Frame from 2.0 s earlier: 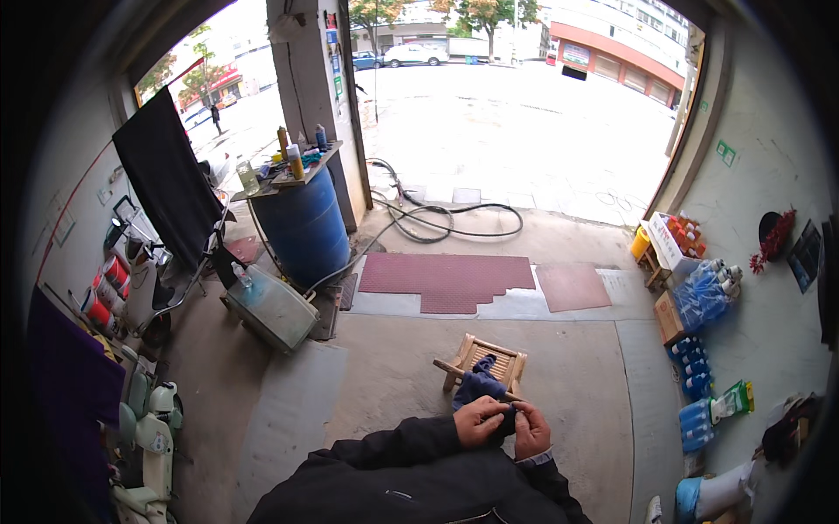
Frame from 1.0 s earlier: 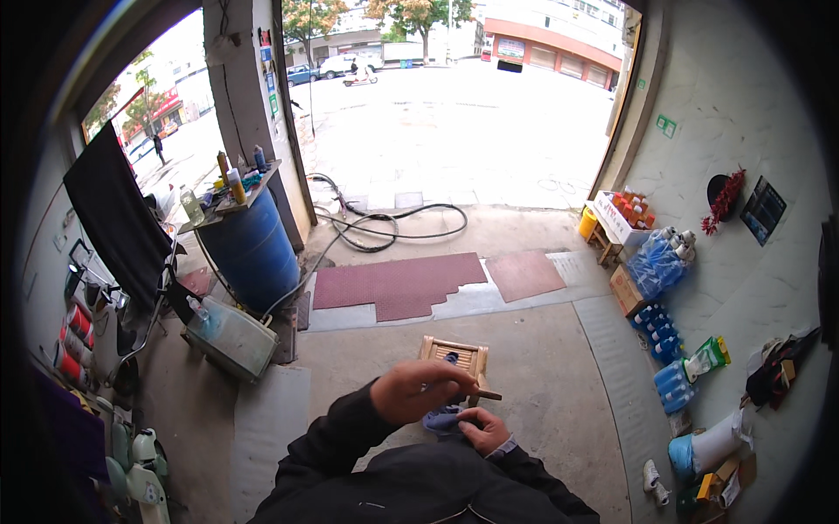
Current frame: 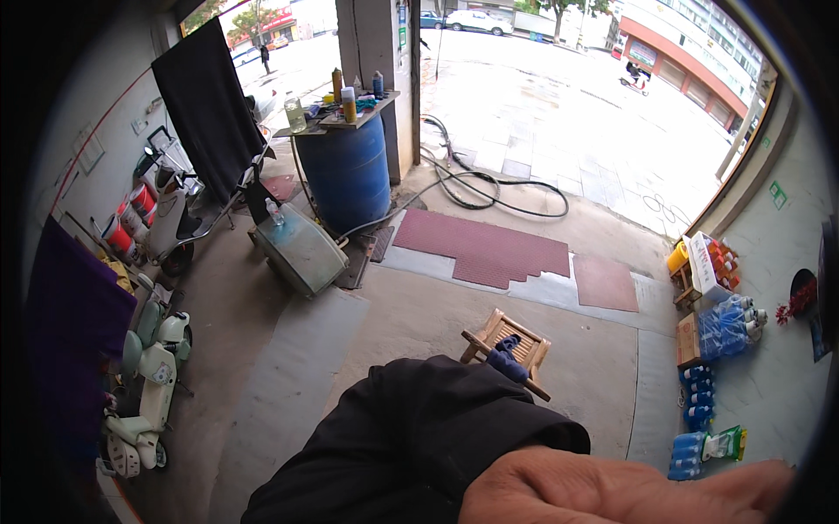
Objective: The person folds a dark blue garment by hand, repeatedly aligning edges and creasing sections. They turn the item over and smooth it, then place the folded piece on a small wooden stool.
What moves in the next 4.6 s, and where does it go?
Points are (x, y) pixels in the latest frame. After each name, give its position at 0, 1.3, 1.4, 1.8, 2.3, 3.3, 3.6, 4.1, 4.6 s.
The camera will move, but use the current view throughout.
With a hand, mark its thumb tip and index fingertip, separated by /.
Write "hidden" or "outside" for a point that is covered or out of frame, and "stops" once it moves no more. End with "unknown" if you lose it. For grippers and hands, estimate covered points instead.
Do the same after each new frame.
dark blue garment: (506, 363) (541, 380) (542, 379) (547, 385) (530, 387) (523, 382) (523, 381) (515, 378) (510, 375)
left hand: outside (518, 427)/(520, 418) (520, 428)/(519, 421) (528, 411)/(517, 414) (522, 403)/(526, 405) (517, 414)/(529, 405) (519, 430)/(537, 411) (518, 420)/(530, 409) (519, 431)/(535, 412)
right hand: (526, 420)/(527, 413) (530, 409)/(534, 397) (531, 411)/(535, 398) (541, 411)/(547, 402) (549, 412)/(548, 403) (527, 424)/(533, 414) (533, 425)/(539, 421) (524, 431)/(532, 433) (523, 424)/(532, 427)

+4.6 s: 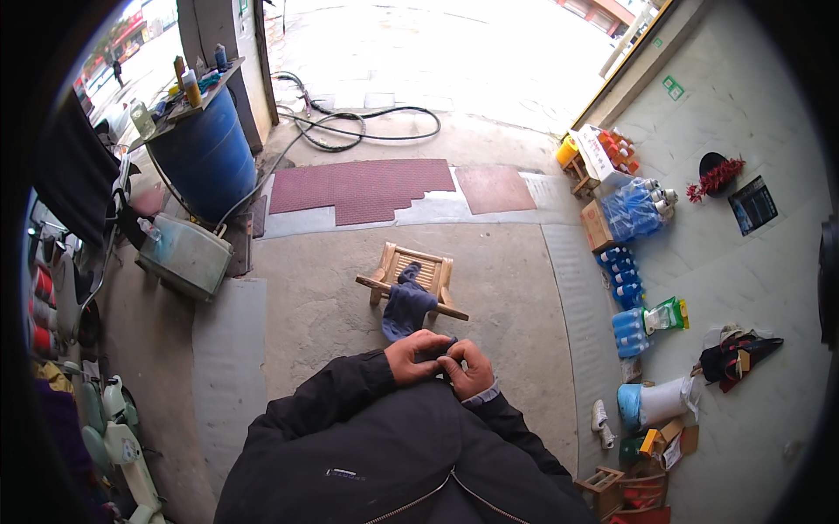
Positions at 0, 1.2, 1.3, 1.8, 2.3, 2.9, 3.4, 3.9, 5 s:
left hand: (440, 367)/(450, 342) (431, 366)/(437, 351) (429, 367)/(440, 354) (424, 367)/(435, 358) (434, 371)/(433, 359) (426, 364)/(422, 352) (425, 363)/(425, 352) (425, 361)/(421, 351) (425, 365)/(429, 354)
right hand: (442, 358)/(453, 359) (440, 367)/(442, 351) (440, 368)/(444, 358) (439, 371)/(446, 362) (440, 366)/(448, 362) (438, 365)/(443, 355) (443, 359)/(446, 355) (459, 353)/(459, 347) (459, 358)/(462, 355)

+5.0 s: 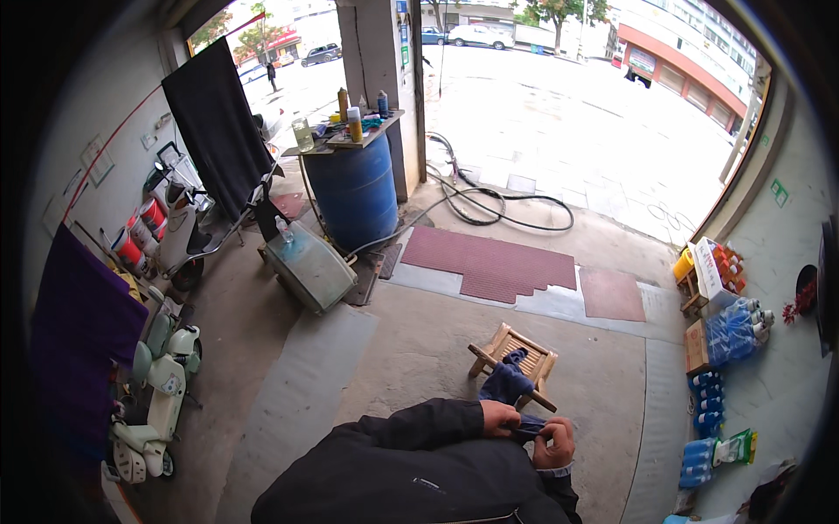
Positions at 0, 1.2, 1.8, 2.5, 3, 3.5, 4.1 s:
left hand: (507, 436)/(514, 428) (507, 416)/(499, 404) (507, 426)/(501, 416) (506, 429)/(513, 426) (504, 425)/(513, 419) (505, 422)/(516, 416) (508, 435)/(515, 427)

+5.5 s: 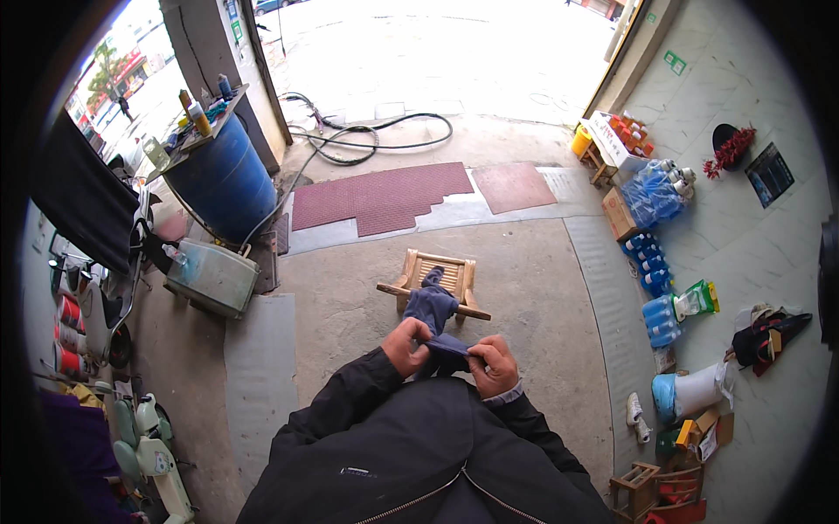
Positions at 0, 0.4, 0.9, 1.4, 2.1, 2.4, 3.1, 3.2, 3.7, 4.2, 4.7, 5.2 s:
left hand: (426, 347)/(425, 336) (424, 348)/(432, 337) (430, 358)/(433, 354) (429, 355)/(443, 347) (444, 371)/(448, 361) (444, 359)/(442, 351) (438, 360)/(437, 349) (438, 360)/(436, 349) (440, 361)/(445, 349) stops
right hand: (470, 356)/(472, 352) (476, 355)/(476, 351) (480, 355)/(480, 349) (477, 356)/(478, 350) (477, 358)/(479, 352) (478, 358)/(479, 352) (460, 366)/(461, 357) (457, 367)/(459, 359) (452, 368)/(456, 363) (459, 362)/(464, 362) stops

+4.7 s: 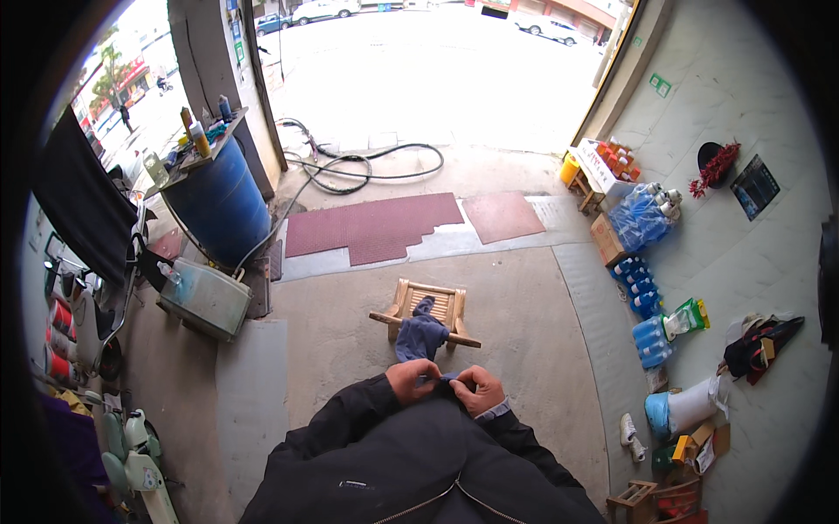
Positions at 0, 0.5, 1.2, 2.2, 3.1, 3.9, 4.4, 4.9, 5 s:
dark blue garment: (421, 342) (421, 342) (420, 344) (480, 298) (444, 331) (449, 274) (465, 307) (462, 267) (471, 261)
left hand: (433, 386)/(437, 376) (432, 389)/(437, 379) (432, 394)/(441, 381) (442, 318)/(443, 317) (439, 310)/(452, 313) (434, 225)/(444, 226) (438, 319)/(446, 330) (425, 325)/(451, 301) (441, 348)/(455, 333)
right hand: (452, 383)/(459, 382) (450, 383)/(457, 383) (448, 395)/(455, 395) (509, 259)/(510, 252) (442, 372)/(439, 350) (458, 314)/(451, 307) (498, 272)/(481, 275) (521, 190)/(500, 198) (523, 190)/(504, 195)

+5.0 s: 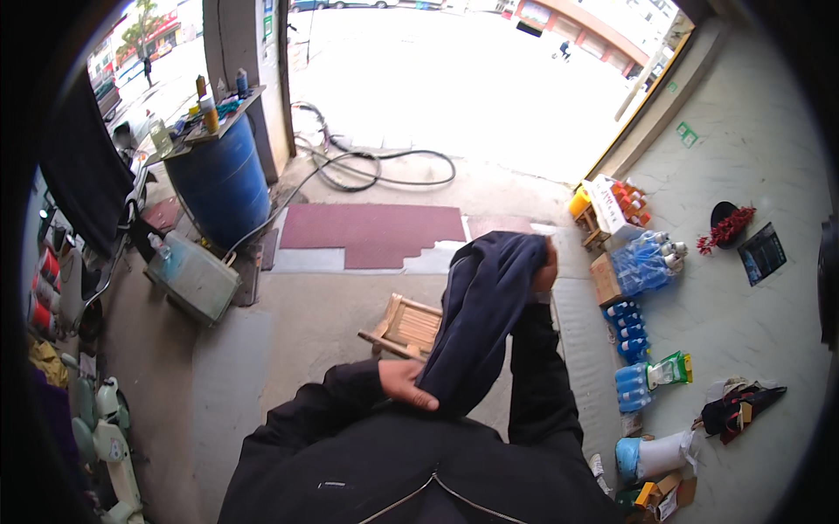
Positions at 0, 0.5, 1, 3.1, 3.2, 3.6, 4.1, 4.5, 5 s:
dark blue garment: (478, 314) (414, 344) (432, 307) (421, 371) (422, 370) (438, 374) (443, 374) (444, 376) (431, 377)
left hand: (433, 405)/(448, 384) (386, 338)/(412, 333) (373, 338)/(403, 348) (412, 349)/(424, 351) (413, 349)/(425, 351) (423, 366)/(425, 361) (444, 405)/(448, 376) (436, 385)/(443, 380) (404, 345)/(422, 351)
right hand: (545, 243)/(524, 246) (465, 300)/(456, 305) (500, 242)/(486, 246) (436, 391)/(436, 372) (431, 397)/(435, 374) (448, 384)/(444, 374) (457, 372)/(446, 367) (473, 369)/(448, 370) (457, 384)/(448, 376)

